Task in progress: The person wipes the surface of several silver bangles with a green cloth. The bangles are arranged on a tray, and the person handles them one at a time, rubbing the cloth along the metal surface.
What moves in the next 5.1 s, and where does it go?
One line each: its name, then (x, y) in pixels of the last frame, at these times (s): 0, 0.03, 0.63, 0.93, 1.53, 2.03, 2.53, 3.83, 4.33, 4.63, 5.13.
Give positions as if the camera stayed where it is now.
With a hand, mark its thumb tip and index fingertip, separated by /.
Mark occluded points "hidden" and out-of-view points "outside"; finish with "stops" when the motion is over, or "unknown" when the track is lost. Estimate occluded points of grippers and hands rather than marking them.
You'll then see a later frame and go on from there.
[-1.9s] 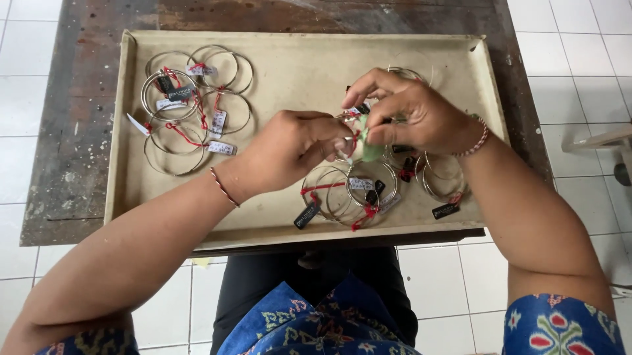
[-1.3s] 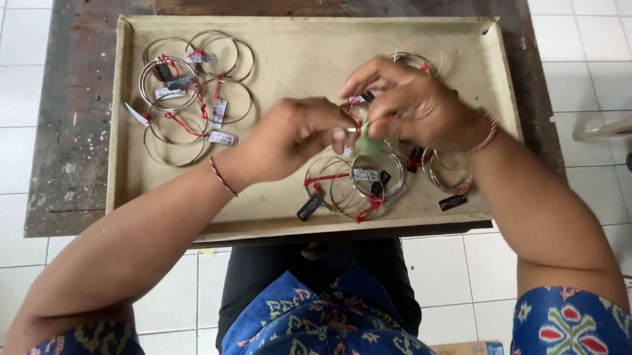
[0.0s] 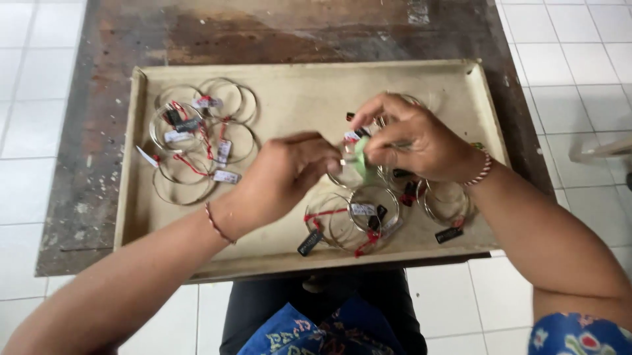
green polishing cloth: (360, 158) (362, 161) (348, 163) (359, 158) (353, 178) (359, 176) (357, 174) (359, 165) (357, 167) (366, 162) (359, 165)
silver bangle with tag: (350, 158) (349, 160) (336, 151) (347, 152) (346, 166) (347, 168) (346, 165) (347, 166) (343, 162) (345, 158) (343, 164)
left hand: (337, 163)/(342, 169) (337, 166)/(342, 171) (324, 147)/(325, 155) (329, 159)/(335, 161) (336, 169)/(343, 165) (332, 171)/(339, 173) (330, 166)/(337, 167) (335, 169)/(343, 167) (332, 163)/(337, 167) (326, 161)/(339, 166) (331, 167)/(340, 172)
right hand: (362, 162)/(368, 162) (364, 162)/(371, 163) (349, 155)/(355, 163) (369, 157)/(362, 154) (358, 175)/(357, 176) (365, 171)/(364, 176) (362, 173)/(361, 176) (371, 165)/(367, 170) (368, 164)/(362, 167) (376, 157)/(372, 162) (371, 165)/(366, 166)

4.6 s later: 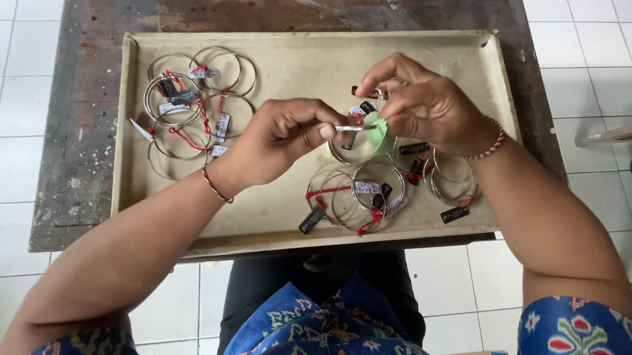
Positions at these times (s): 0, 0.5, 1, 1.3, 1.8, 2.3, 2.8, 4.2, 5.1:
green polishing cloth: (377, 133) (369, 136) (362, 149) (373, 138) (365, 150) (362, 161) (369, 143) (369, 129) (357, 153)
silver bangle with tag: (354, 127) (352, 134) (353, 139) (356, 138) (353, 136) (356, 142) (351, 134) (355, 132) (351, 137)
left hand: (335, 130)/(348, 136) (339, 137)/(348, 143) (346, 143)/(354, 146) (343, 145)/(352, 147) (343, 138)/(346, 149) (348, 147)/(353, 147) (337, 133)/(346, 149) (344, 135)/(346, 142) (351, 143)/(349, 146)
right hand: (388, 127)/(383, 133) (382, 136)/(376, 138) (370, 143)/(366, 147) (388, 137)/(381, 140) (371, 144)/(370, 147) (361, 152)/(363, 159) (380, 136)/(378, 142) (379, 134)/(377, 135) (362, 147)/(361, 152)

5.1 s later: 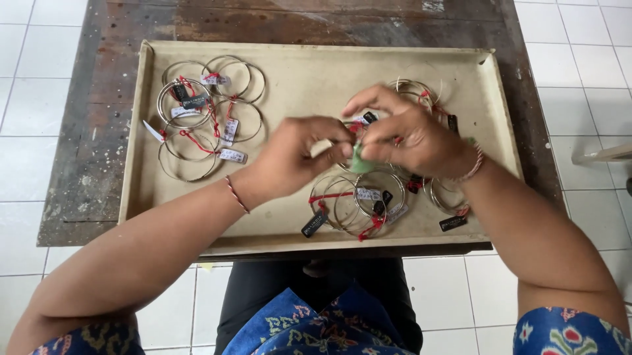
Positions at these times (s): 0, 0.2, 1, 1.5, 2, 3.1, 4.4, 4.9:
green polishing cloth: (359, 160) (371, 136) (368, 137) (368, 147) (374, 132) (369, 149) (380, 137) (373, 150)
silver bangle with tag: (354, 144) (357, 135) (355, 140) (351, 133) (365, 113) (364, 133) (369, 126) (368, 134)
left hand: (354, 150)/(352, 153) (345, 136)/(341, 149) (344, 143)/(341, 151) (337, 134)/(351, 131) (360, 112)/(359, 121) (364, 135)/(361, 139) (360, 132)/(351, 140) (363, 136)/(357, 143)
right hand: (364, 154)/(364, 159) (384, 138)/(377, 140) (387, 141)/(377, 140) (365, 140)/(365, 138) (375, 123)/(377, 125) (378, 137)/(376, 143) (389, 133)/(387, 140) (375, 141)/(383, 150)

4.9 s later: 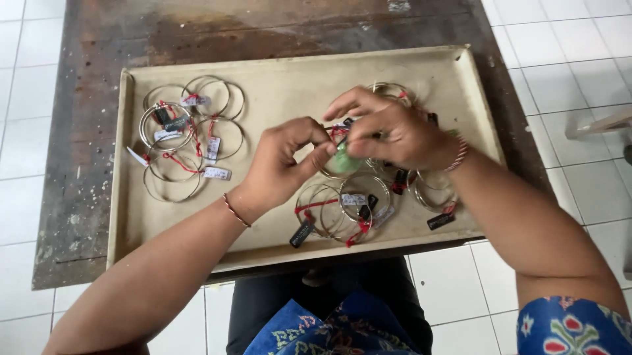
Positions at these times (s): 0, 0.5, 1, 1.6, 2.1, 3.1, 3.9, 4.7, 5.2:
green polishing cloth: (345, 158) (344, 160) (352, 149) (342, 163) (353, 146) (353, 155) (350, 142) (340, 161) (343, 162)
right hand: (345, 150)/(355, 156) (343, 150)/(357, 158) (358, 143)/(361, 153) (349, 156)/(349, 162) (362, 140)/(357, 148) (358, 144)/(361, 155) (360, 136)/(357, 143) (343, 152)/(347, 160) (344, 154)/(347, 160)

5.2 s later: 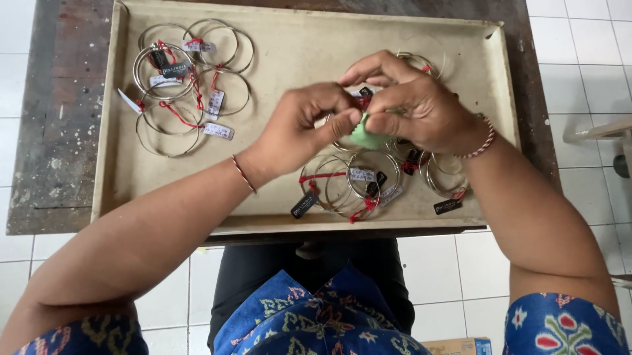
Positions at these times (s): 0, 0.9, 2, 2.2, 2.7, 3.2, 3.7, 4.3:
green polishing cloth: (366, 134) (373, 114) (366, 123) (380, 107) (375, 121) (382, 115) (370, 131) (390, 112)
silver bangle with tag: (360, 114) (353, 102) (358, 108) (359, 99) (360, 108) (366, 104) (361, 114) (368, 101)
left hand: (362, 118)/(349, 128) (339, 89)/(340, 110) (358, 112)/(353, 122) (339, 95)/(341, 109) (351, 110)/(357, 119) (349, 102)/(351, 116) (359, 122)/(359, 129) (350, 104)/(361, 109)
right hand: (370, 124)/(370, 132) (385, 110)/(375, 115) (374, 111)/(374, 122) (394, 99)/(384, 107) (381, 106)/(378, 120) (393, 101)/(376, 110) (370, 118)/(369, 131) (392, 96)/(387, 109)

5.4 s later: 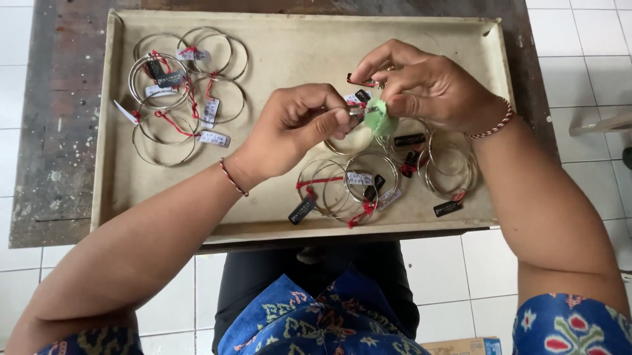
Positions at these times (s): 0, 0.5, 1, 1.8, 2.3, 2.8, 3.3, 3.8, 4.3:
green polishing cloth: (379, 116) (363, 134) (370, 129) (368, 127) (376, 128) (370, 136) (382, 128) (366, 136) (381, 129)
left hand: (347, 116)/(347, 126) (353, 125)/(352, 132) (347, 124)/(350, 128) (354, 118)/(353, 124) (355, 120)/(355, 125) (359, 128)/(357, 132) (356, 126)/(359, 128) stops
right hand: (389, 104)/(388, 118) (365, 120)/(369, 131) (375, 115)/(378, 130) (375, 115)/(373, 124) (387, 112)/(381, 127) (371, 127)/(374, 138) (391, 116)/(382, 127) (366, 127)/(364, 136) (389, 116)/(385, 131)

